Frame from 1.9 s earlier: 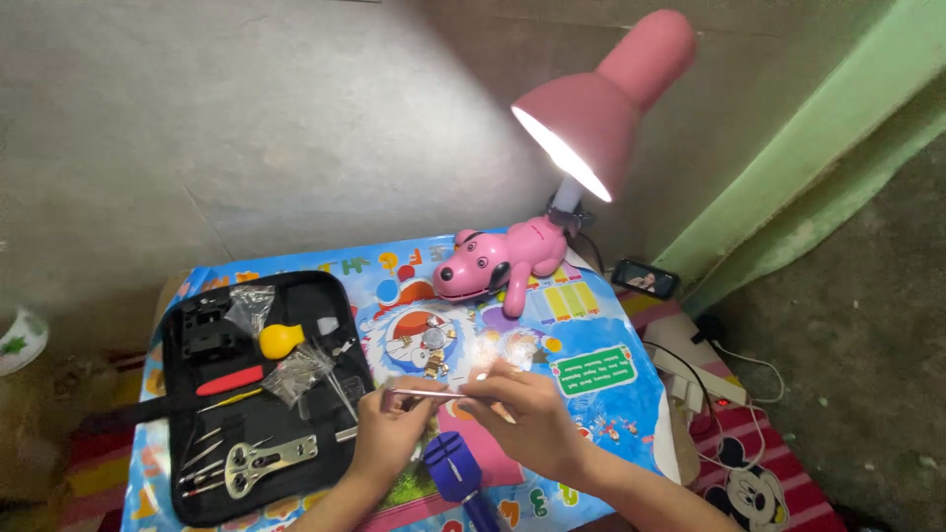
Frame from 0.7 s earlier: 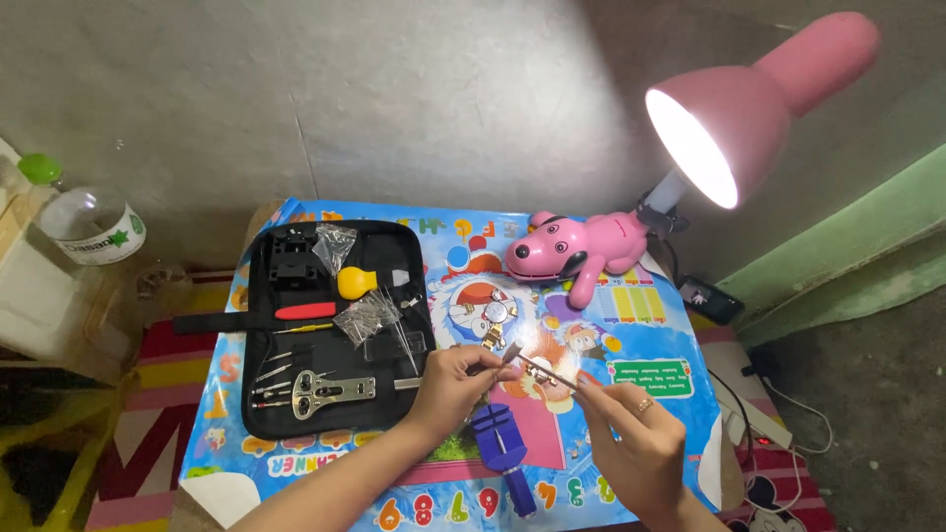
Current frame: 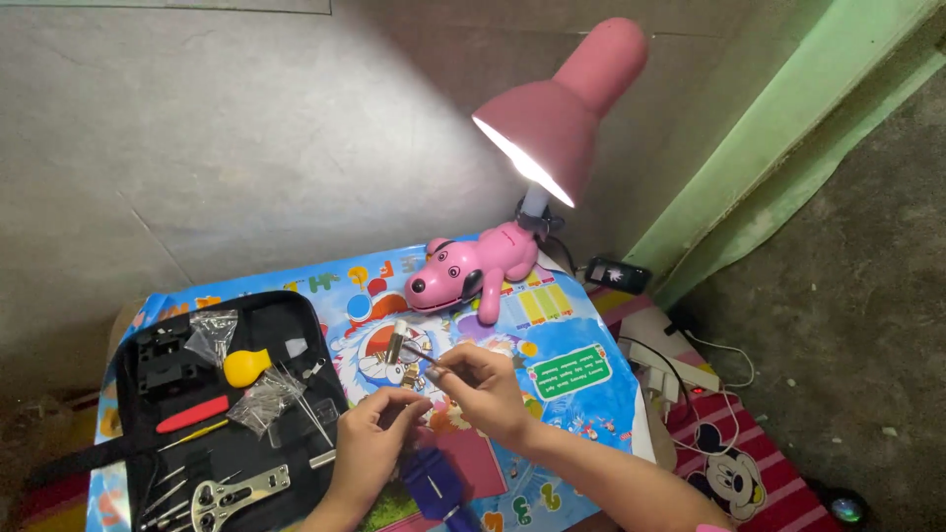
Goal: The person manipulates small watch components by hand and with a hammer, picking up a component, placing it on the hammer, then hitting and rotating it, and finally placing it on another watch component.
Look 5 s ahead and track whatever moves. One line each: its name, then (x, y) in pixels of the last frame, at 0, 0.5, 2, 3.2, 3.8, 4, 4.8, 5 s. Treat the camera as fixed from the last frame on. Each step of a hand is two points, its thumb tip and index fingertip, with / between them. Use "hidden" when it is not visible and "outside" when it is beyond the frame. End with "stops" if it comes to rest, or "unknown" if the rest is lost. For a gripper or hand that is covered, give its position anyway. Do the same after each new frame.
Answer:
small watchmaker's hammer: (418, 353) (411, 374) (409, 364) (420, 358) (462, 317) (445, 335) (448, 340) (438, 357)
left hand: (424, 410)/(424, 406) (419, 400)/(419, 395) (420, 435)/(414, 383) (420, 389)/(406, 364) (401, 372)/(389, 359) (410, 379)/(400, 369) (431, 405)/(444, 388) (433, 407)/(442, 383)
right hand: (436, 379)/(433, 374) (440, 393)/(438, 389) (439, 388)/(442, 387) (444, 380)/(449, 379) (469, 344)/(471, 343) (461, 358)/(464, 357) (459, 369)/(460, 363) (455, 382)/(456, 376)

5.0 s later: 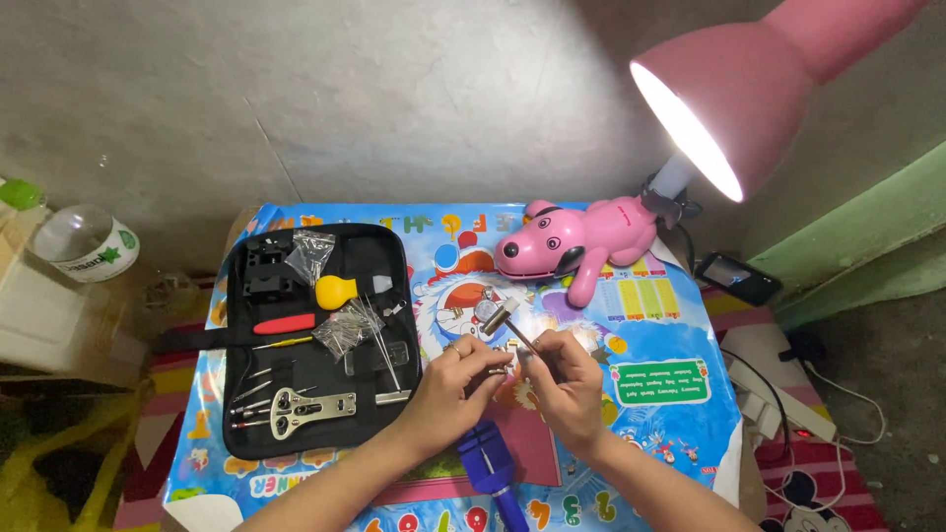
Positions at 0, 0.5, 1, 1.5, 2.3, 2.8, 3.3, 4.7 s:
small watchmaker's hammer: (514, 331) (463, 357) (460, 366) (488, 327) (488, 328) (495, 320) (540, 323) (547, 350)
short metal watch band segment: (498, 369) (490, 364) (482, 359) (474, 353) (477, 346) (479, 342) (506, 369) (514, 377)
left hand: (498, 382)/(512, 359) (484, 374)/(491, 338) (488, 375)/(488, 337) (485, 365)/(485, 339) (490, 367)/(503, 341) (476, 356)/(489, 332) (494, 370)/(507, 365) (500, 383)/(501, 374)
right hand: (527, 362)/(529, 356) (503, 376)/(499, 360) (506, 377)/(503, 357) (528, 346)/(529, 337) (525, 350)/(520, 336) (525, 359)/(516, 346) (539, 360)/(523, 355) (534, 374)/(527, 360)

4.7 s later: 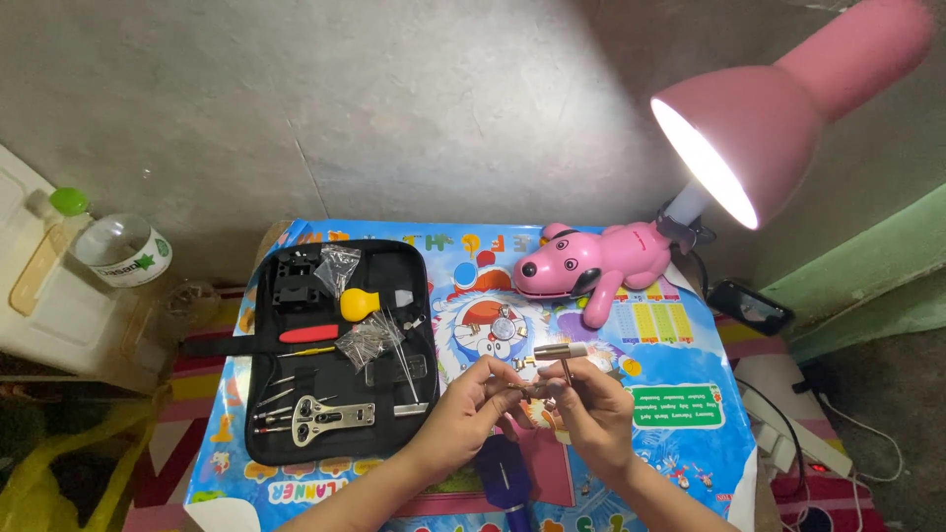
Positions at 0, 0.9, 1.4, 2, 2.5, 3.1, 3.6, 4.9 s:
small watchmaker's hammer: (565, 365) (565, 367) (565, 364) (558, 362) (569, 366) (581, 379) (579, 378) (600, 412)

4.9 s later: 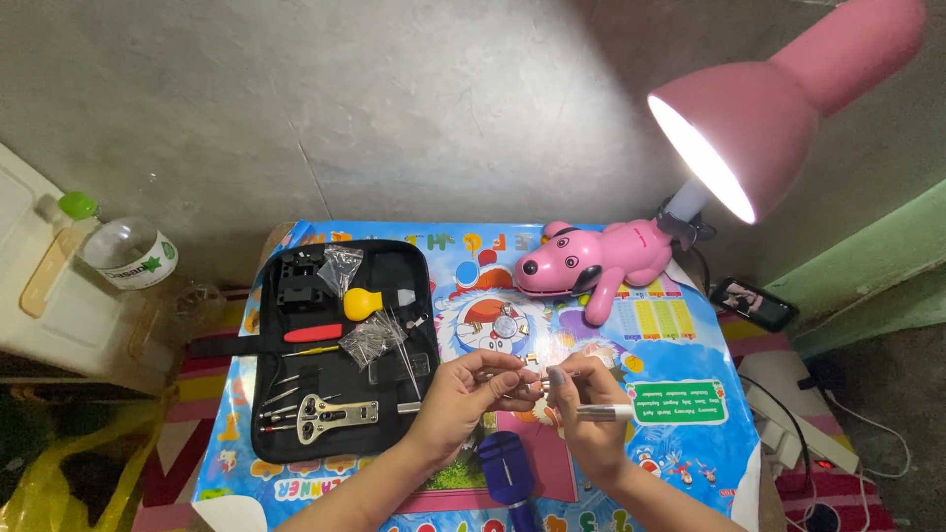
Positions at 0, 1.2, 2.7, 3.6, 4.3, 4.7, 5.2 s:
small watchmaker's hammer: (597, 409) (575, 425) (575, 411) stops
left hand: (513, 379)/(521, 367) (510, 387)/(505, 366) (527, 402)/(526, 394) stops

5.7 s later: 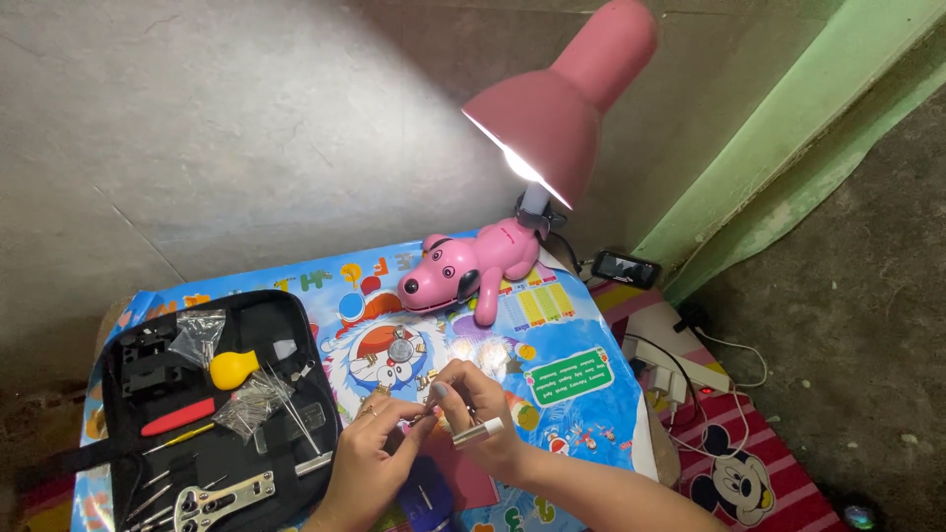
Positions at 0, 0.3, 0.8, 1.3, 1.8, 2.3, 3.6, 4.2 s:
small watchmaker's hammer: (475, 426) (475, 426) (475, 425) (475, 426) (508, 437) (516, 462) (493, 488) (499, 483)
right hand: (437, 391)/(437, 395) (437, 391)/(437, 395) (438, 391)/(438, 395) (437, 392)/(437, 396) (454, 387)/(449, 395) (454, 404)/(448, 404) (430, 417)/(433, 414) (427, 421)/(431, 418)

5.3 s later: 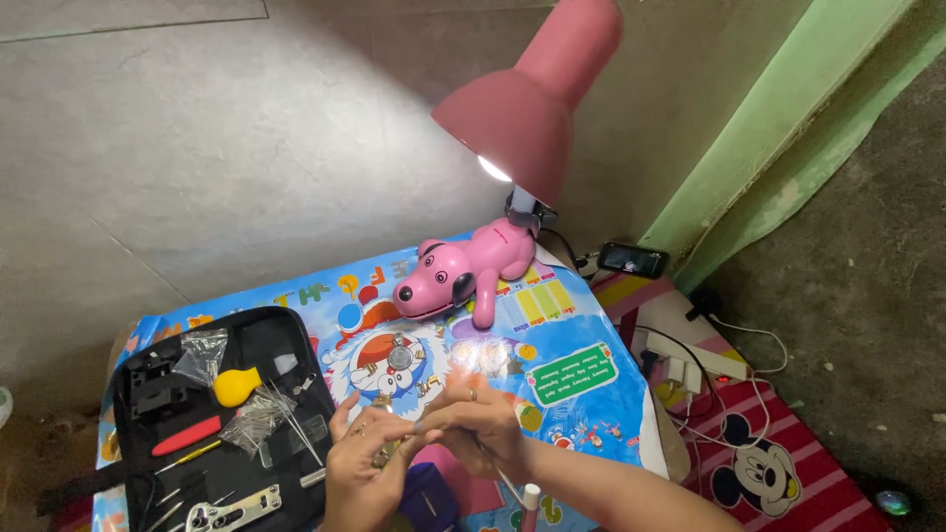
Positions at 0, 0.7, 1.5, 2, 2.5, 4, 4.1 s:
small watchmaker's hammer: (514, 494) (506, 471) (518, 453) (508, 427) (512, 416) (559, 417) (469, 414)
short metal watch band segment: (405, 437) hidden hidden (429, 430) (435, 433) (393, 432) (399, 438)
left hand: (434, 443)/(421, 445) (435, 448)/(429, 446) (438, 467)/(449, 453) (430, 439)/(446, 444) (436, 443)/(446, 449) (411, 436)/(420, 425) (416, 438)/(423, 427)
right hand: (426, 432)/(424, 433) (425, 424)/(433, 428) (426, 434)/(432, 446) (432, 410)/(430, 422) (439, 413)/(446, 427) (569, 448)/(560, 437) (537, 443)/(525, 432)

